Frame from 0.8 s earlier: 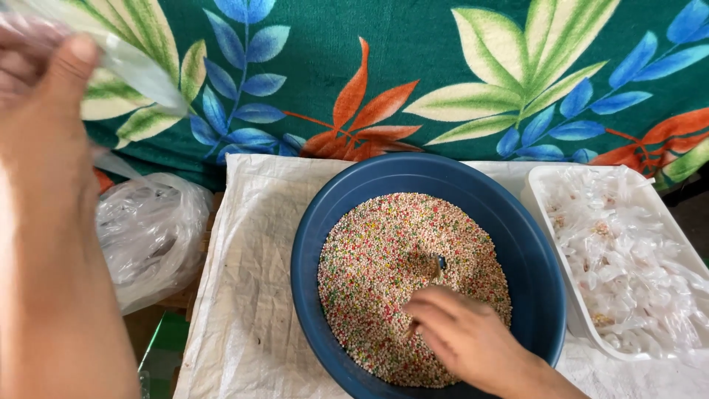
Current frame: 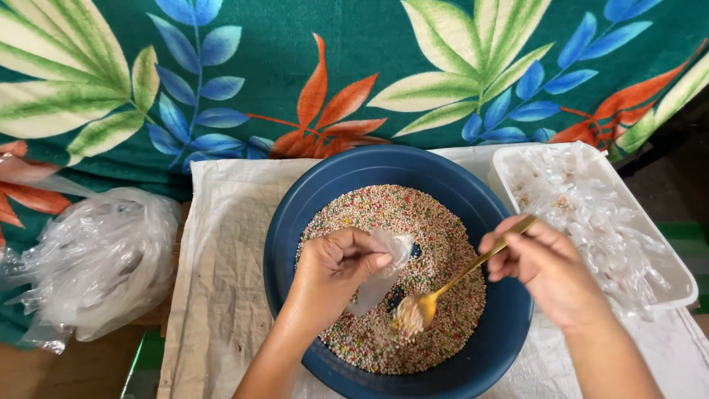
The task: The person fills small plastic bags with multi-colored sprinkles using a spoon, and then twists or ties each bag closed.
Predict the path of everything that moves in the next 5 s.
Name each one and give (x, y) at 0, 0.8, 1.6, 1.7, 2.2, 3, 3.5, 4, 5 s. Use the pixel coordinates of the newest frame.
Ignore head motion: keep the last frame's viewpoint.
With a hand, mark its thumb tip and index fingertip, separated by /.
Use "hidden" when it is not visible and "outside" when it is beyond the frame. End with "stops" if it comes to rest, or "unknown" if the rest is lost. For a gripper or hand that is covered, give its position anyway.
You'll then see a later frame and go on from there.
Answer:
gold metal spoon: (463, 273) (504, 204) (441, 297) (445, 292) (489, 211) (392, 344) stops
small clear plastic bag: (379, 269) (394, 287) (385, 282) (383, 281) (381, 281) (395, 244) (410, 246) (427, 227) (411, 276)
left hand: (390, 263)/(383, 255) (410, 278)/(402, 252) (397, 277)/(389, 229) (394, 278)/(387, 228) (393, 274)/(381, 222) (409, 236)/(399, 175) (415, 257)/(410, 196) (413, 242)/(417, 273) (396, 276)/(414, 279)
right hand: (510, 241)/(498, 233) (579, 161)/(564, 154) (465, 258)/(457, 259) (474, 248)/(466, 250) (576, 191)/(570, 178) (428, 234)/(430, 213) (431, 212)/(433, 213) (517, 103)/(526, 111) (390, 265)/(358, 249)

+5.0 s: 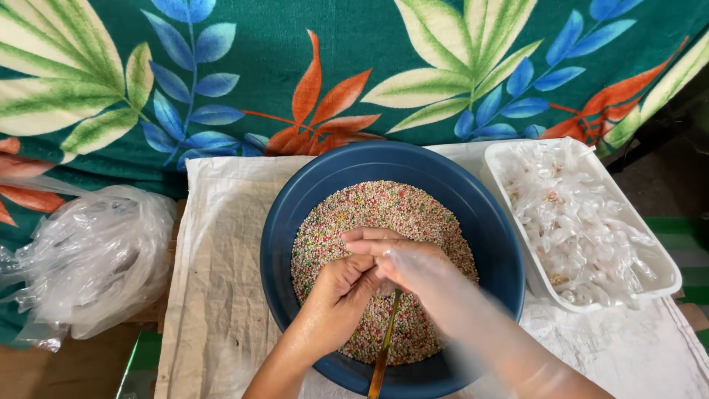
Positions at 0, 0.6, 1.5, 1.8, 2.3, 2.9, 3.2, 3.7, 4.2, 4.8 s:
small clear plastic bag: (404, 269) (418, 236) (418, 261) (396, 220) (433, 231) (434, 258) (416, 280) (404, 269) (380, 230) (378, 236)
left hand: (390, 270)/(407, 273) (374, 271)/(386, 297) (375, 288)/(380, 316) (362, 279)/(374, 295) (388, 290)/(392, 318) (375, 291)/(371, 311) (386, 253)/(380, 251) (405, 279)/(398, 263) (378, 247)/(375, 247) (385, 260)/(392, 250)
right hand: (383, 259)/(352, 243) (508, 160)/(441, 147) (518, 173)/(508, 213) (491, 199)/(444, 181) (426, 250)/(421, 270) (588, 164)/(569, 204) (533, 258)/(519, 311) (460, 196)/(462, 238) (377, 276)/(387, 260) (400, 260)/(393, 250)

